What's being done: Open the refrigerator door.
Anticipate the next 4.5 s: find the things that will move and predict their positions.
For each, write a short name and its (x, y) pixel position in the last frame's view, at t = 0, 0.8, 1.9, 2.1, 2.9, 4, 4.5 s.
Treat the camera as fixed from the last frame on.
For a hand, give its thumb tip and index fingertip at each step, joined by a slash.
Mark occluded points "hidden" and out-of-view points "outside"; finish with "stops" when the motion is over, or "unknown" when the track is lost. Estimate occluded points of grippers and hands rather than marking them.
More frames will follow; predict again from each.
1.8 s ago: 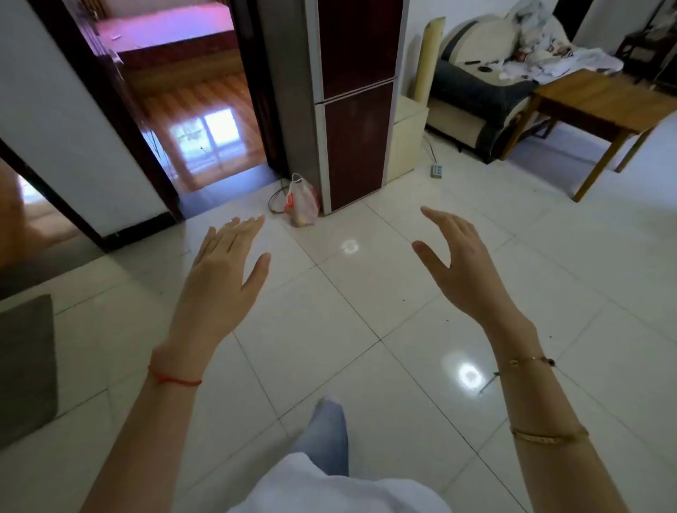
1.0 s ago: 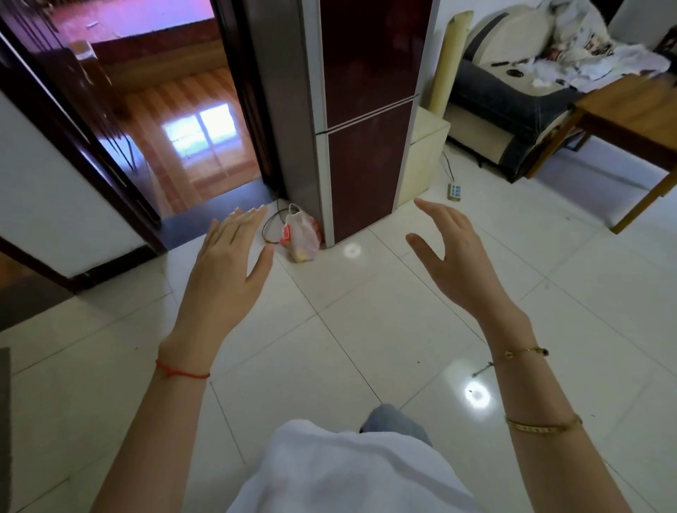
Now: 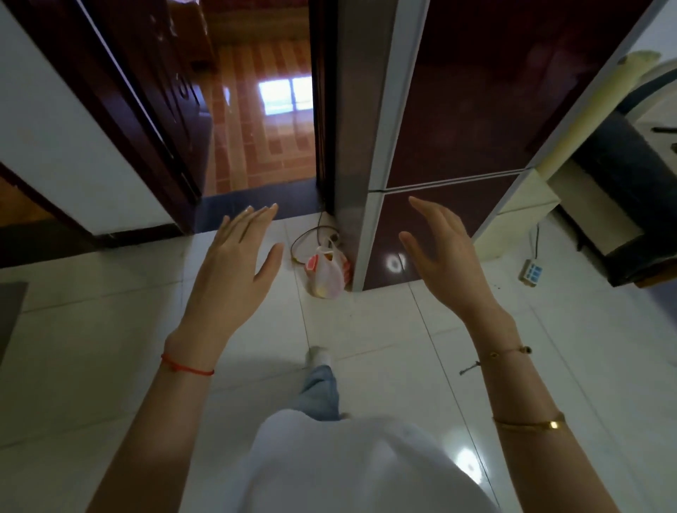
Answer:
maroon upper refrigerator door: (502, 79) (502, 79) outside outside outside outside outside
left hand: (278, 246)/(271, 208) (322, 137)/(324, 108) (384, 88)/(381, 98) (385, 87)/(383, 102) (464, 64)/(475, 18) (666, 140)/outside outside
right hand: (403, 234)/(413, 198) (395, 129)/(408, 103) outside outside (492, 47)/outside outside outside

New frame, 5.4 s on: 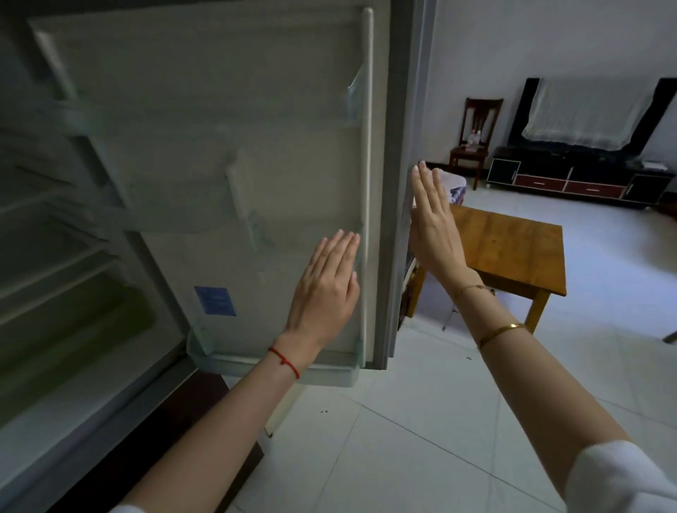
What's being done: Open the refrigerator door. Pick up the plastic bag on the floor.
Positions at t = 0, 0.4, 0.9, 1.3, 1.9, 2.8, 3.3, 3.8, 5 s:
maroon upper refrigerator door: (259, 185) (247, 181) (255, 184) (206, 253) stops
left hand: (350, 269)/(351, 236) (365, 241)/(362, 211) (372, 232)/(358, 198) (330, 276)/(296, 247) outside outside outside outside outside
right hand: (423, 213)/(421, 170) (410, 181)/(410, 150) (406, 168)/(404, 142) (368, 216)/(359, 184) (250, 391)/(223, 357) outside outside outside outside

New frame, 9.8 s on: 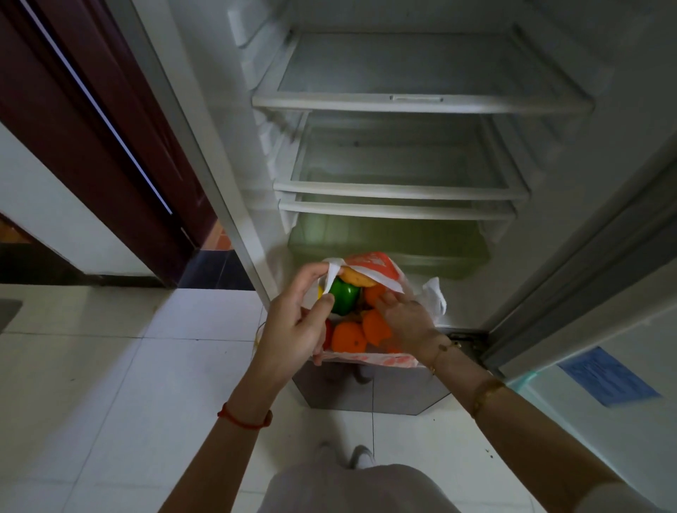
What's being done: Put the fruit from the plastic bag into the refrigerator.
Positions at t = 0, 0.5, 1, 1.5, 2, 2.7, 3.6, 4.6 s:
orange: (377, 328) (377, 324) (388, 222) outside (305, 41) (310, 44) stops
orange: (374, 295) (374, 295) (374, 295) (374, 295) (374, 295) (374, 295) (379, 292) (375, 274)
left hand: (327, 293)/(334, 269) (329, 286)/(339, 261) (329, 250)/(333, 230) (332, 234)/(334, 215) (324, 231)/(327, 212) (327, 243)/(330, 225) (340, 283)/(348, 261) (332, 252)/(337, 231)
right hand: (370, 339)/(371, 296) (369, 345)/(372, 296) (385, 249)/(398, 197) (319, 32)/outside (292, 60)/(320, 16) (360, 85)/(371, 84) (382, 300)/(392, 270) (369, 287)/(381, 255)

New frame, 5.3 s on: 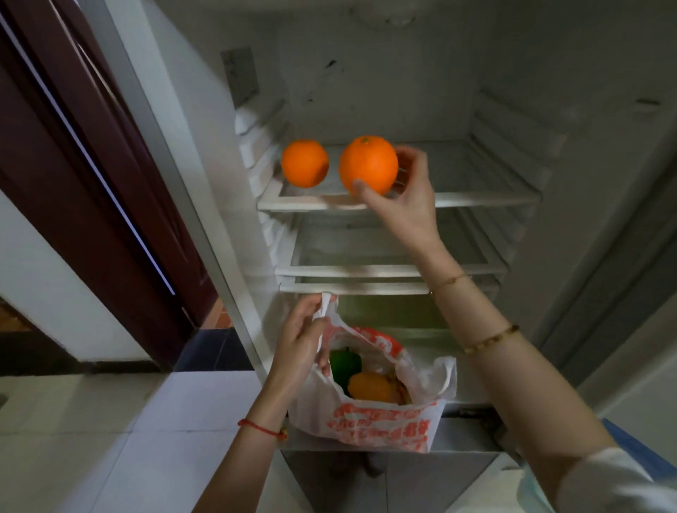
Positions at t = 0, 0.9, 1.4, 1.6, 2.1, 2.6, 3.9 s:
white plastic bag with red print: (370, 393) (364, 395) (370, 402) (367, 401) (366, 399) (357, 391) (363, 398)
orange: (368, 166) (351, 159) stops
yellow mango: (373, 387) (373, 387) (367, 397) (363, 397) (363, 356) (329, 241) (317, 236)
left hand: (326, 316)/(333, 298) (324, 324)/(331, 305) (330, 354)/(340, 334) (328, 358)/(336, 337) (321, 336)/(327, 318) (317, 328)/(324, 310) (326, 348)/(333, 329)
right hand: (353, 185)/(391, 153) (364, 192)/(382, 187) (357, 391)/(351, 353) (357, 391)/(353, 361) (360, 368)/(357, 340) (325, 258)/(339, 227) (344, 376)/(347, 355)

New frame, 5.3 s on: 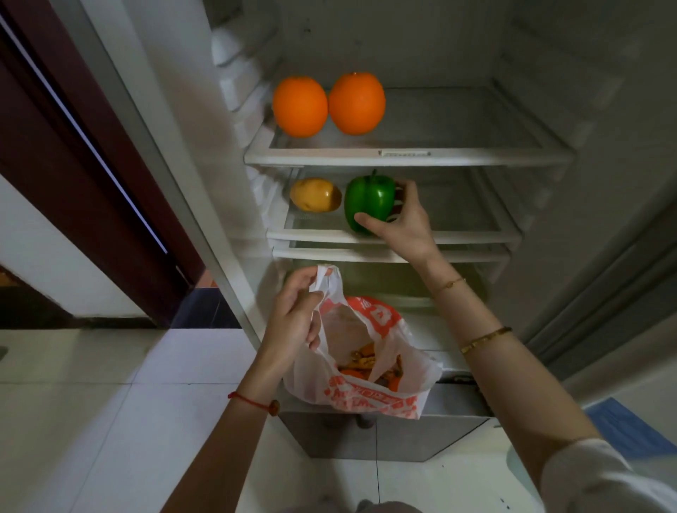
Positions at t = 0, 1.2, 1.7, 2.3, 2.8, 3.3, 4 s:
orange: (354, 373) (354, 373) (343, 387) (356, 323) (412, 150) (424, 104) (419, 102)
left hand: (316, 292)/(324, 273) (306, 325)/(316, 305) (298, 328)/(306, 309) (313, 309)/(324, 289) (333, 285)/(343, 266) (330, 282)/(341, 263) (310, 306)/(326, 288)
right hand: (358, 217)/(389, 185) (332, 374)/(340, 347) (342, 382)/(341, 364) (359, 327)/(359, 300) (412, 167)/(433, 119) (405, 124)/(450, 76) (369, 279)/(370, 286)

